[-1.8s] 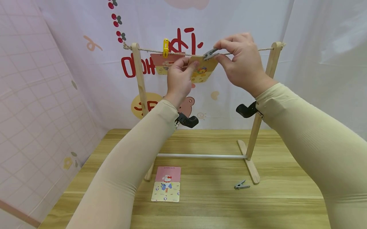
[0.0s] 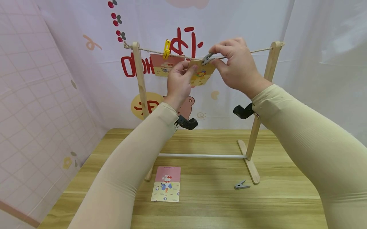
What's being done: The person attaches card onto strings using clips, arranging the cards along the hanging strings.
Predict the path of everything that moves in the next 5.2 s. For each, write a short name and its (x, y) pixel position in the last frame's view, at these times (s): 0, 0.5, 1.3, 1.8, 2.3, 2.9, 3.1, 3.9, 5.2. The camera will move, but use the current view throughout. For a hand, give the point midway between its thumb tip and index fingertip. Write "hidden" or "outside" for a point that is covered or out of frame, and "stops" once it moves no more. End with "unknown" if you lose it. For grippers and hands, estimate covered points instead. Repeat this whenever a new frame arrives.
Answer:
gray clothespin: (208, 59) (208, 57) (209, 51) (209, 48) stops
left hand: (198, 64) (197, 63) (197, 63) (195, 63) (192, 71) (184, 98) (182, 110) (178, 159) (172, 185)
right hand: (209, 58) (209, 56) (211, 46) (213, 44) (218, 51) (225, 82) (225, 97) (231, 151) (244, 185)

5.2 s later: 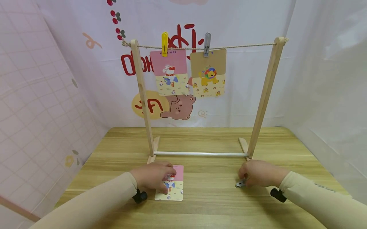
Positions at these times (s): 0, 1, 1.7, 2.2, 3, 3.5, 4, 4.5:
pink and yellow bunny card: (170, 183) (171, 182) (173, 182) (173, 184) (177, 186) stops
gray clothespin: (241, 184) (239, 181) (238, 181) (237, 180) (236, 180) stops
left hand: (173, 186) (168, 177) (168, 178) (165, 181) (170, 180) (172, 177) stops
right hand: (246, 186) (244, 186) (244, 187) (243, 187) (242, 186) (241, 186) (241, 185) (240, 183)

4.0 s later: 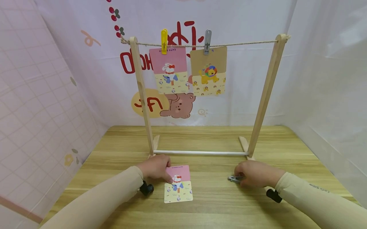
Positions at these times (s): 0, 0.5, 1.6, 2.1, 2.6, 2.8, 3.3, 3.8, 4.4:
pink and yellow bunny card: (178, 184) (179, 183) (178, 182) (179, 181) (182, 177) (183, 173) (188, 165) (192, 157) (194, 146)
gray clothespin: (235, 179) (234, 178) (231, 172) (231, 171) (229, 166) (229, 164) (231, 158) (231, 150) (233, 142)
left hand: (171, 177) (173, 175) (172, 176) (172, 176) (179, 164) (181, 159) (184, 152) (186, 146) (189, 141)
right hand: (241, 185) (240, 183) (234, 175) (234, 173) (231, 168) (232, 166) (232, 161) (234, 153) (237, 144)

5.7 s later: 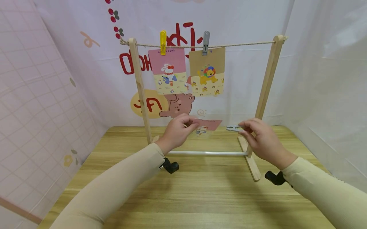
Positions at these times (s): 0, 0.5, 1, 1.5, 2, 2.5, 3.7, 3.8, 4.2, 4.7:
pink and yellow bunny card: (205, 126) (217, 119) (224, 112) (227, 104) (232, 99) (241, 83) (243, 69) (243, 67) (244, 65) (243, 63)
gray clothespin: (235, 128) (240, 121) (246, 111) (252, 102) (256, 96) (261, 80) (263, 53) (263, 50) (262, 45) (261, 44)
left hand: (200, 125) (210, 116) (218, 108) (222, 101) (227, 94) (237, 77) (239, 61) (239, 60) (239, 58) (240, 55)
right hand: (240, 131) (246, 123) (252, 113) (259, 103) (264, 97) (271, 80) (273, 49) (272, 46) (271, 40) (269, 38)

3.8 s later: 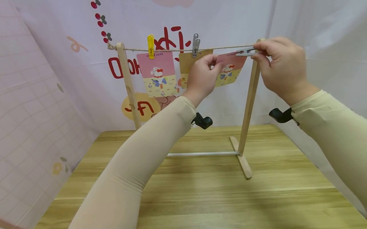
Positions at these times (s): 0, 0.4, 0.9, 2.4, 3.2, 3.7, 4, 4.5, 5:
pink and yellow bunny card: (230, 69) (230, 66) (229, 64) (228, 63) stops
gray clothespin: (247, 52) (246, 47) (245, 46) (239, 47) (238, 50) stops
right hand: (255, 48) (253, 42) (252, 40) (245, 41) (243, 45) stops

